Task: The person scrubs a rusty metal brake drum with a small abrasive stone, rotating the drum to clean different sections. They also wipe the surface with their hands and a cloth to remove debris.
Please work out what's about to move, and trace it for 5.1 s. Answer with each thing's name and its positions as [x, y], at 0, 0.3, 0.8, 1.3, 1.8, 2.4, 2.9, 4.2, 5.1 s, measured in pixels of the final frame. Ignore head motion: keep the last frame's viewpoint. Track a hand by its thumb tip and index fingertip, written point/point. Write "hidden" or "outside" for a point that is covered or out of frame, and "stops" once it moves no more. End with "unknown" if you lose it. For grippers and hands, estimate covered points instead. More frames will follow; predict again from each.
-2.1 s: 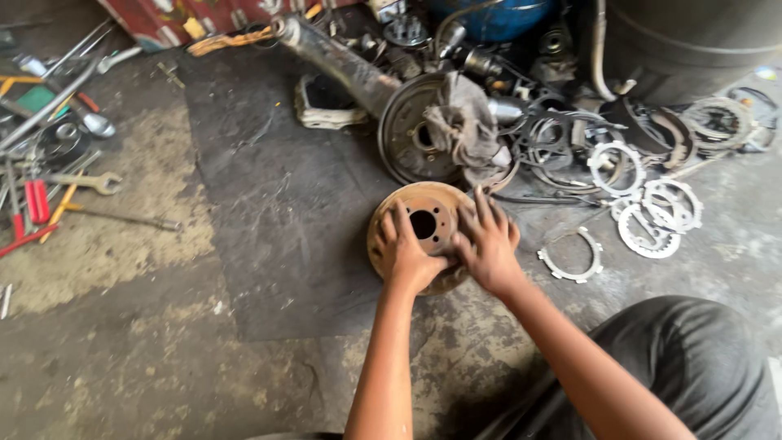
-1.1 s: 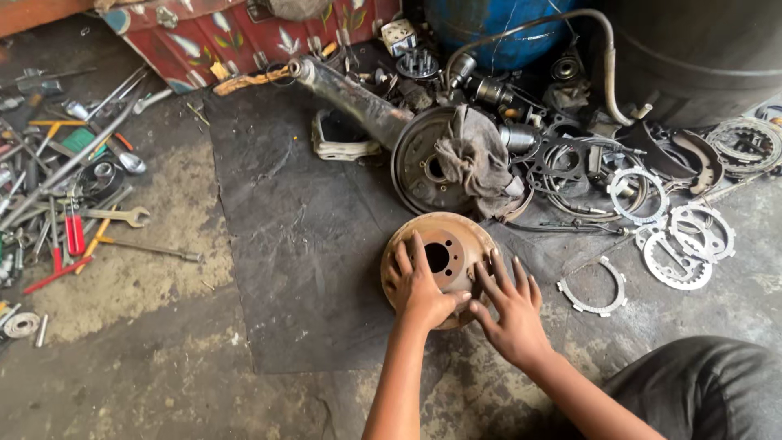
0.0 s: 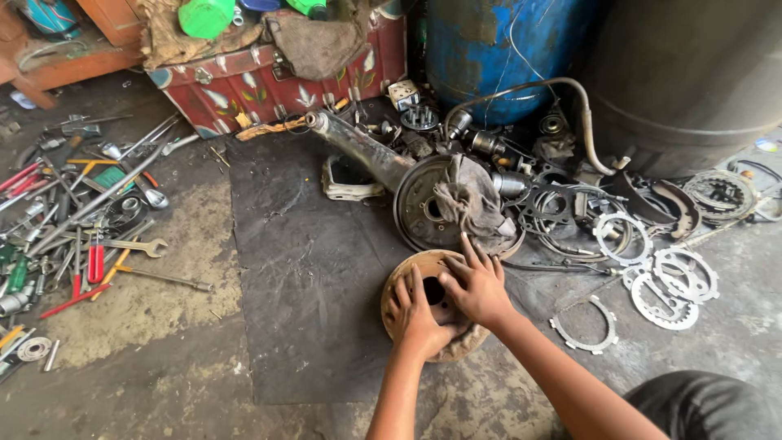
right hand: [442, 279]/[446, 258] [462, 307]/[468, 273] [457, 300]/[467, 269] [459, 280]/[464, 255] [460, 277]/[456, 259] [473, 322]/[475, 287] [476, 317]/[476, 289] [445, 273]/[442, 260] [528, 258]/[517, 262]

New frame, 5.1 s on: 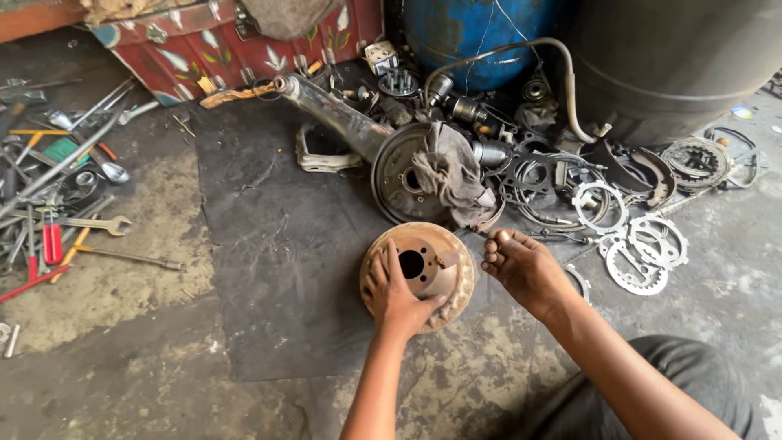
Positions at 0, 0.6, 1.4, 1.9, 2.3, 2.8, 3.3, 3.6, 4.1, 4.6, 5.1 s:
small flat abrasive stone: [447, 259] [447, 259] [462, 254] [460, 248] [451, 237] [437, 233] [437, 232] [459, 259] [460, 254] [458, 286] [479, 266]
left hand: [444, 301]/[388, 242] [444, 292]/[390, 232] [441, 294]/[388, 233] [444, 292]/[394, 232] [449, 291]/[394, 233] [449, 291]/[396, 238] [445, 293]/[396, 237] [436, 298]/[397, 236] [437, 302]/[399, 239] [448, 302]/[388, 243] [350, 292]/[320, 290]
right hand: [504, 234]/[494, 238] [496, 229]/[498, 233] [441, 289]/[448, 242] [436, 282]/[449, 239] [437, 259]/[437, 235] [427, 255]/[428, 232] [425, 249]/[425, 231] [438, 278]/[442, 249] [444, 270]/[444, 253] [456, 320]/[446, 280] [481, 273]/[483, 267]

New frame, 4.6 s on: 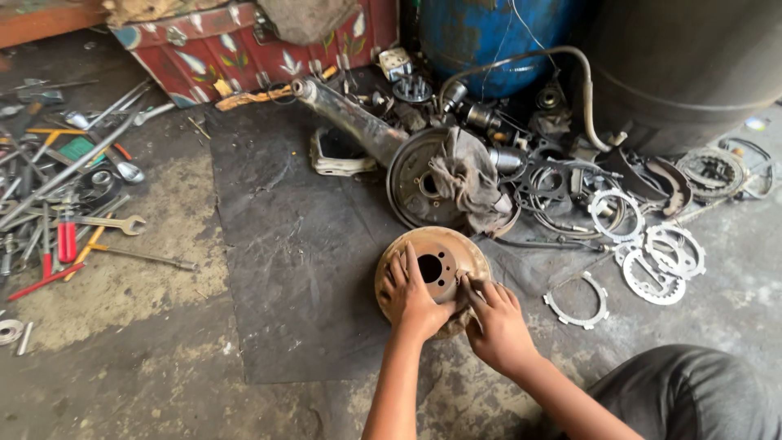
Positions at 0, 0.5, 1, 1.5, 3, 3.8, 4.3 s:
rusty metal brake drum: [431, 281] [439, 283] [435, 277] [439, 269] [426, 272] [435, 251] [438, 249]
small flat abrasive stone: [474, 285] [497, 269] [510, 252] [487, 275] [460, 336] [450, 339] [444, 343]
left hand: [464, 301]/[405, 241] [366, 289]/[335, 288] [386, 285]/[376, 296] [377, 274]/[380, 294] [357, 244]/[368, 255] [370, 236]/[369, 237] [362, 233]/[357, 239]
right hand: [473, 319]/[464, 279] [498, 272]/[500, 266] [515, 262]/[516, 248] [498, 272]/[487, 266] [465, 331]/[447, 326] [455, 331]/[433, 319] [449, 343]/[425, 327]

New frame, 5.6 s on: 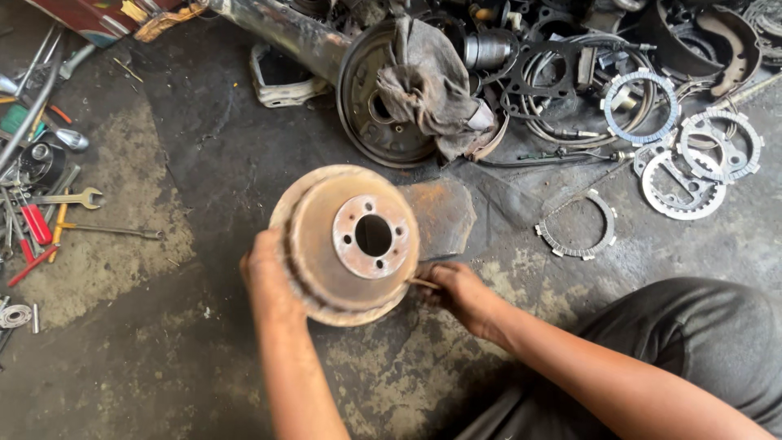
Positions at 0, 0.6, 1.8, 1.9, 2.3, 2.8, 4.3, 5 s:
rusty metal brake drum: [343, 244] [377, 233] [404, 222] [405, 222] [407, 227] [406, 227] [402, 224] [405, 230]
small flat abrasive stone: [424, 284] [455, 260] [469, 194] [472, 199] [465, 214] [465, 202] [442, 173] [439, 204]
left hand: [272, 229]/[287, 223] [299, 230]/[321, 220] [377, 255]/[310, 225] [355, 224]/[311, 232] [331, 221]/[342, 241] [327, 230]/[338, 249] [438, 274]/[385, 183] [426, 281]/[391, 188]
right hand: [427, 276]/[415, 278] [456, 250]/[448, 250] [479, 193]/[476, 184] [483, 195]/[477, 192] [475, 206]/[467, 208] [474, 195]/[469, 196] [432, 217]/[454, 170] [410, 280]/[451, 205]

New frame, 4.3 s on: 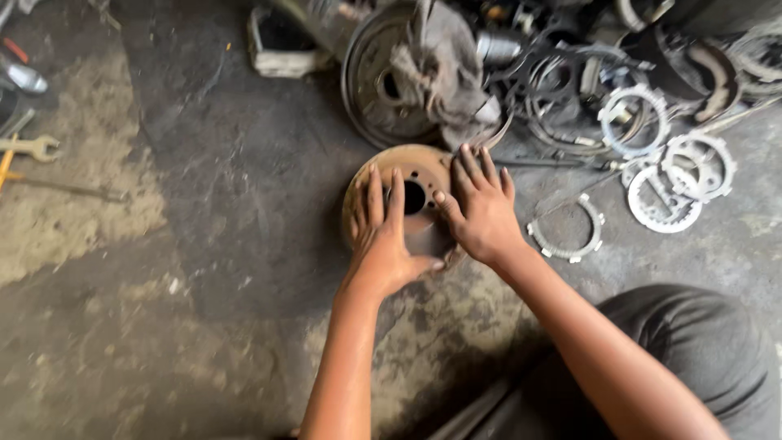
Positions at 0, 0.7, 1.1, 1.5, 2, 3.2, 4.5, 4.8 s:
small flat abrasive stone: [450, 163] [447, 193] hidden hidden hidden [501, 189] [486, 183] [487, 188]
left hand: [440, 264]/[394, 168] [426, 272]/[399, 173] [427, 257]/[395, 168] [432, 254]/[399, 167] [433, 261]/[397, 170] stops
right hand: [438, 207]/[462, 161] [413, 269]/[459, 195] [426, 251]/[457, 195] [427, 260]/[457, 201] [429, 222]/[464, 174] [503, 199]/[510, 191] [477, 183]/[489, 186] [476, 186]/[492, 188]

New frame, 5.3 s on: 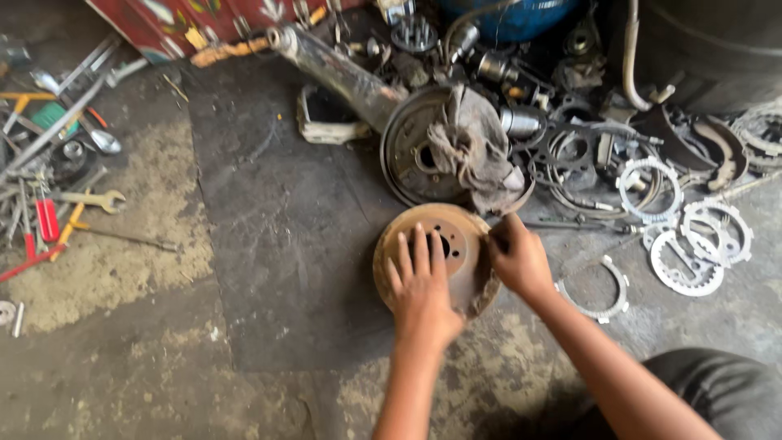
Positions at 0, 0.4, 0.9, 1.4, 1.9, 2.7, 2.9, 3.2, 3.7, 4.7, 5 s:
small flat abrasive stone: [496, 232] [476, 205] [433, 190] [486, 212] [460, 200] [491, 227] [495, 264] [471, 197] [496, 252] [493, 237] [468, 197]
left hand: [464, 319]/[434, 236] [459, 320]/[435, 243] [463, 315]/[441, 255] stops
right hand: [488, 239]/[500, 233] [476, 222]/[482, 210] [433, 199]/[433, 189] [478, 221]/[483, 213] [462, 212]/[460, 200] [484, 227]/[495, 223] [490, 261]/[502, 262] [466, 201]/[476, 195] [493, 254]/[500, 248] [487, 237]/[497, 233] [462, 203]/[465, 194]

